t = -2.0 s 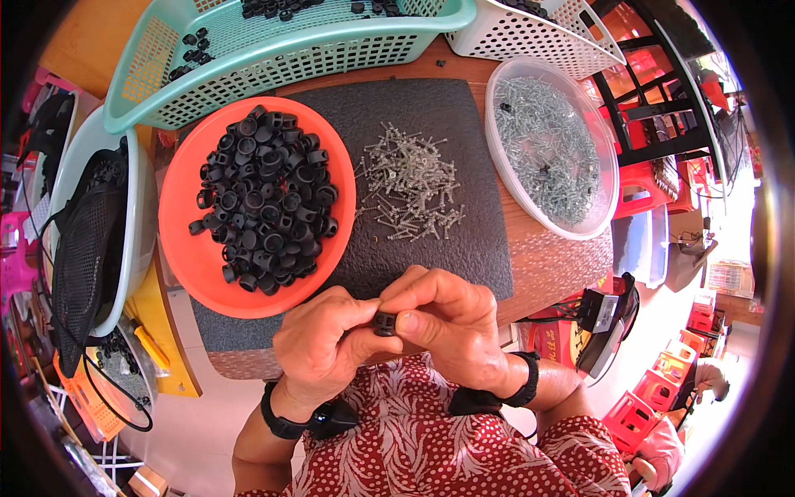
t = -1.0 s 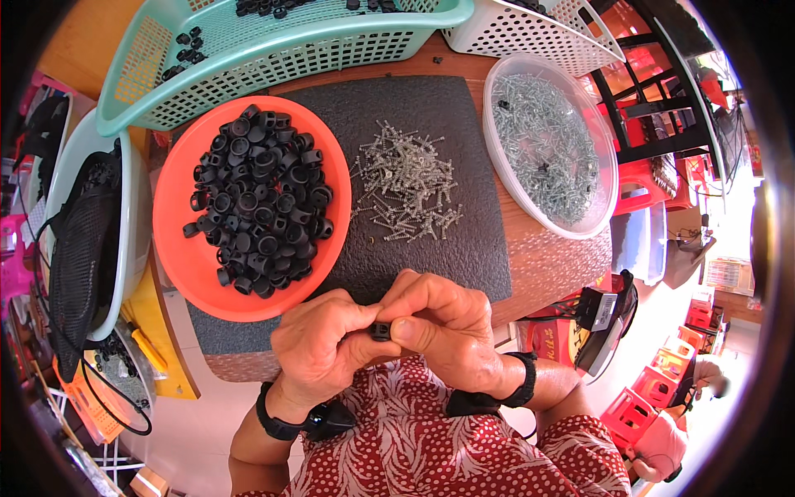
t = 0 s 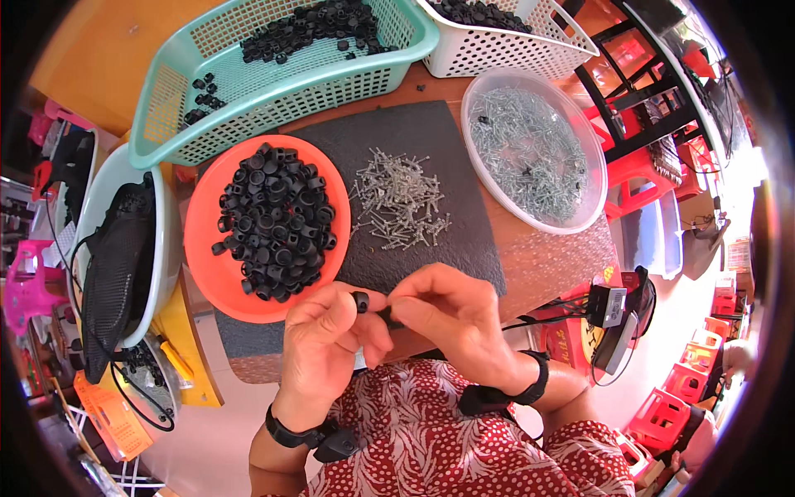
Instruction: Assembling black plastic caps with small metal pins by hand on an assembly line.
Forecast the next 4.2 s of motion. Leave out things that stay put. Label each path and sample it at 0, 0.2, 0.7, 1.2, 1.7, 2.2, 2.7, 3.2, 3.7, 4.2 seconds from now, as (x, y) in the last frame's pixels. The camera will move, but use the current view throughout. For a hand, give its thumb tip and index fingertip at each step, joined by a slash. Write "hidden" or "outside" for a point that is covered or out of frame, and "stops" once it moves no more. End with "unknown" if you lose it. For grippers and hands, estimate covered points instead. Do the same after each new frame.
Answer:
black plastic cap: (360, 302) (359, 300) (387, 302) (517, 15) hidden hidden hidden hidden hidden hidden
small black plastic piece: (482, 119) (482, 119) (482, 119) (482, 119) (482, 119) (491, 123) (499, 128) (475, 229) (422, 283) (408, 285)
left hand: (347, 299)/(375, 300) (335, 298)/(376, 302) (367, 300)/(396, 302) (401, 318)/(405, 304) (398, 314)/(400, 306) (401, 317)/(403, 306) (398, 315)/(398, 303) (416, 296)/(411, 286) (406, 278)/(412, 278) (386, 272)/(403, 282)
right hand: (401, 307)/(397, 298) (393, 321)/(388, 279) (398, 312)/(393, 282) (517, 26)/(521, 23) (495, 116)/(494, 110) (485, 126)/(483, 123) (504, 137)/(511, 128) (483, 240)/(487, 214) (432, 290)/(432, 264) (417, 293)/(422, 267)

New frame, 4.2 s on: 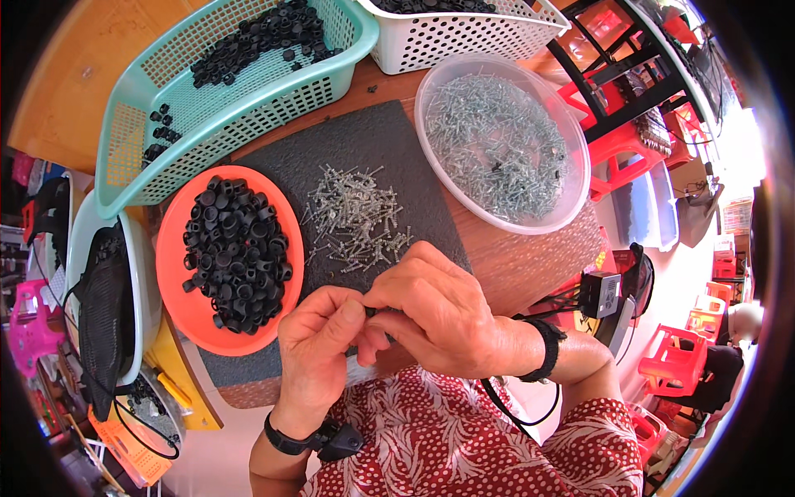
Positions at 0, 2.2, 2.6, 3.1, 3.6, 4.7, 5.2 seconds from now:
left hand: (346, 299)/(368, 305) (373, 304)/(391, 313) (372, 304)/(390, 313) (351, 310)/(355, 321) (376, 327)/(377, 326) (376, 331)/(374, 325) (465, 308)/(465, 304)
right hand: (381, 318)/(378, 296) (397, 311)/(396, 298) (395, 312)/(390, 298) (377, 329)/(378, 309) (574, 190)/(575, 176) (555, 187)/(548, 180) (557, 183)/(557, 178)

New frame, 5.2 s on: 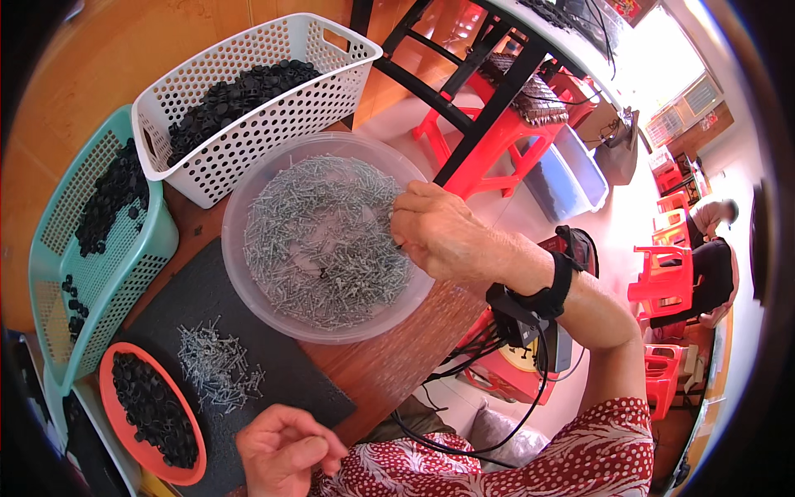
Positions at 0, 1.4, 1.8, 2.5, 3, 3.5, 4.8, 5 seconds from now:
small black plastic piece: (323, 272) (323, 272) (323, 272) (328, 271) (332, 271) (337, 313) hidden hidden
left hand: (311, 439)/(319, 429) (365, 377)/(360, 367) (378, 389)/(386, 382) (387, 386)/(397, 378) (359, 371)/(374, 368) (337, 351)/(353, 358) (334, 344)/(366, 382) (337, 343)/(367, 380)
right hand: (414, 244)/(409, 241) (371, 343)/(360, 326) (349, 279)/(358, 271) (349, 266)/(335, 261) (339, 264)/(340, 264) (343, 306)/(339, 307) (420, 202)/(412, 195) (417, 210)/(410, 208)

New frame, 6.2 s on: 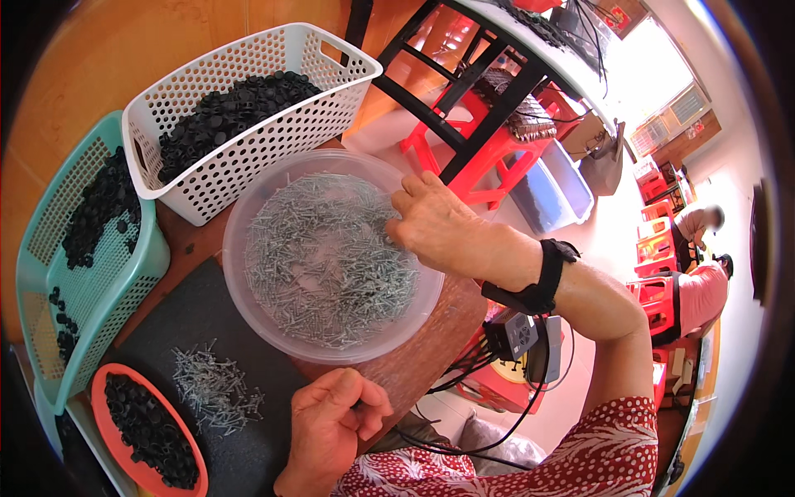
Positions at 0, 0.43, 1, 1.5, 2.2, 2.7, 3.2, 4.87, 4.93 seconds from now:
right hand: (418, 238)/(411, 236) (414, 241)/(407, 236) (421, 232)/(417, 227) (414, 241)/(407, 238) (415, 247)/(408, 240) (411, 248)/(407, 239) (406, 247)/(401, 240) (386, 237)/(378, 232) (387, 239)/(378, 235)

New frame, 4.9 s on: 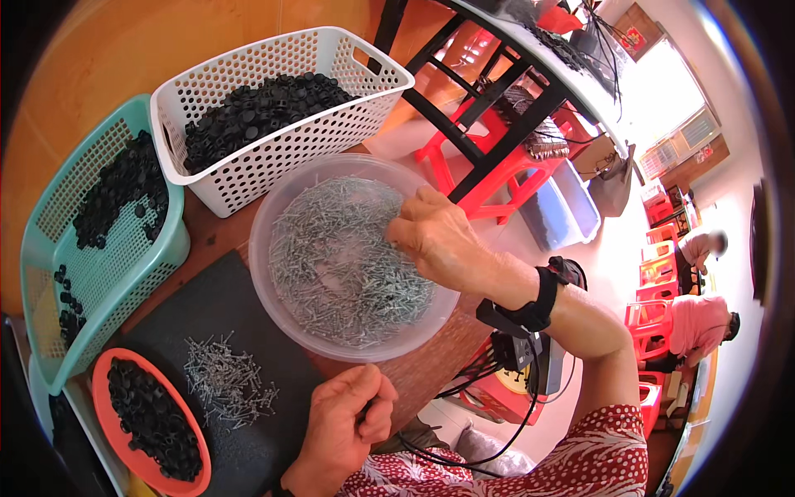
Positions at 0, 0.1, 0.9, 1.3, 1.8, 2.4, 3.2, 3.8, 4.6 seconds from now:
left hand: (367, 366)/(385, 395) (368, 366)/(385, 397) (386, 369)/(403, 399) (388, 393)/(404, 420) outside outside (243, 467)/(255, 477) outside outside
right hand: (407, 243)/(400, 237) (407, 245)/(400, 240) (434, 243)/(426, 232) (427, 217)/(412, 209) (239, 459)/(223, 450) unknown

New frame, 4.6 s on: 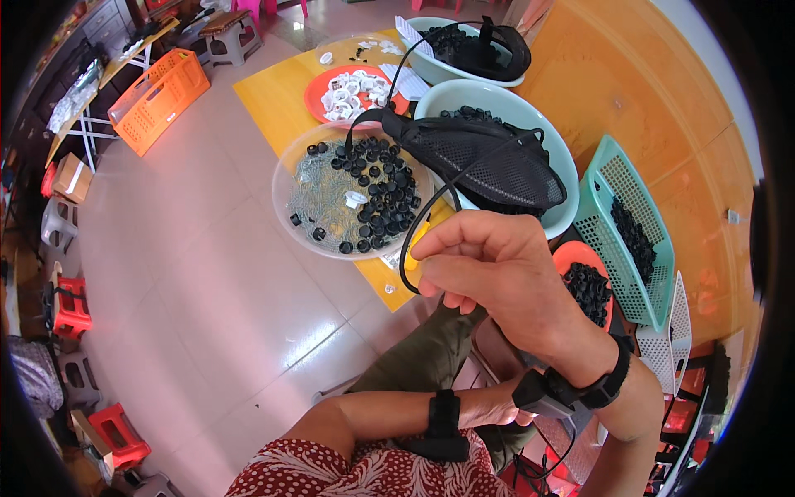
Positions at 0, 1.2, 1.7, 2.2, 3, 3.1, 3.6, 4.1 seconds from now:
left hand: (546, 395)/(552, 404) (565, 390)/(563, 402) (567, 388)/(560, 403) (572, 387)/(559, 404) (571, 356)/(578, 397) (578, 357)/(586, 403) (604, 379)/(600, 418) (608, 414)/(601, 442)
right hand: (433, 269)/(422, 264) (410, 214)/(407, 221) (403, 221)/(399, 221) (391, 187)/(380, 160) (603, 390)/(602, 381) (604, 407)/(606, 397) (579, 444)/(605, 424) (565, 456)/(581, 442)

